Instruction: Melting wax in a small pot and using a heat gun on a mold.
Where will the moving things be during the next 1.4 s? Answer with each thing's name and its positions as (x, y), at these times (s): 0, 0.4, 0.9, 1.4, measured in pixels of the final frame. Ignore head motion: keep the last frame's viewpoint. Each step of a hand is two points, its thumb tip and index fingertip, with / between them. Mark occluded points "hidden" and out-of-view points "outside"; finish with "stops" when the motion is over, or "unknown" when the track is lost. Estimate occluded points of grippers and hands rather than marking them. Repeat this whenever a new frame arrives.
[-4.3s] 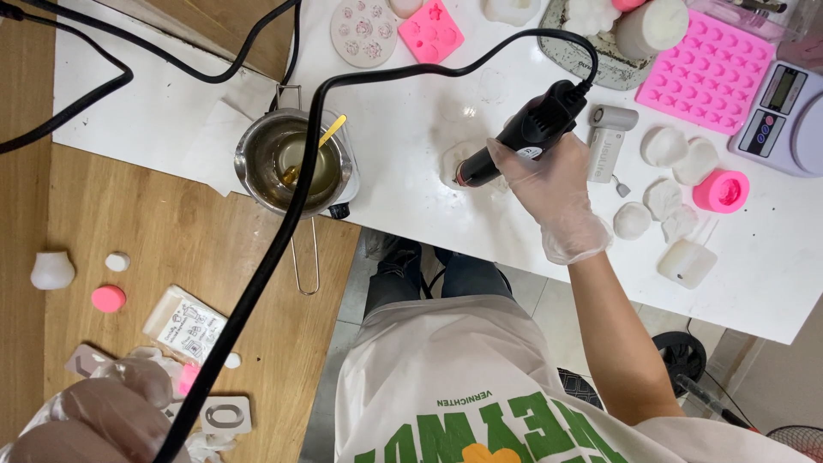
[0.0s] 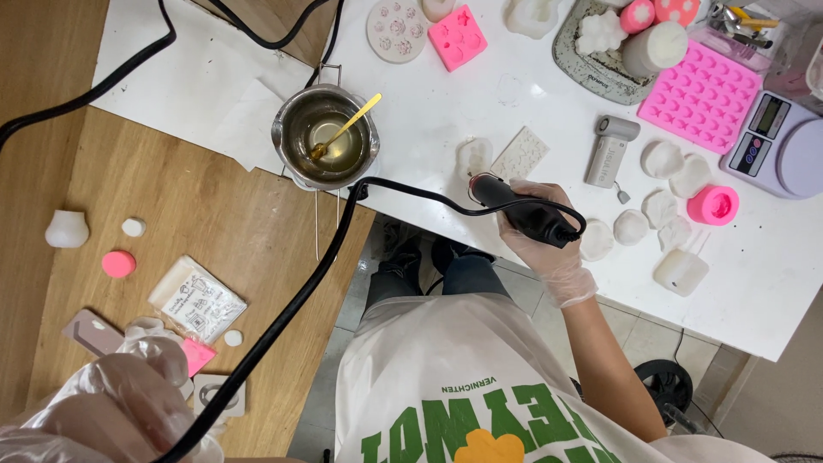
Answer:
black corded heat gun: (523, 211) (534, 208) (535, 205) (537, 182)
right hand: (503, 211)/(514, 207) (512, 206)/(524, 196) (509, 200)/(529, 193) (511, 193)/(533, 164)

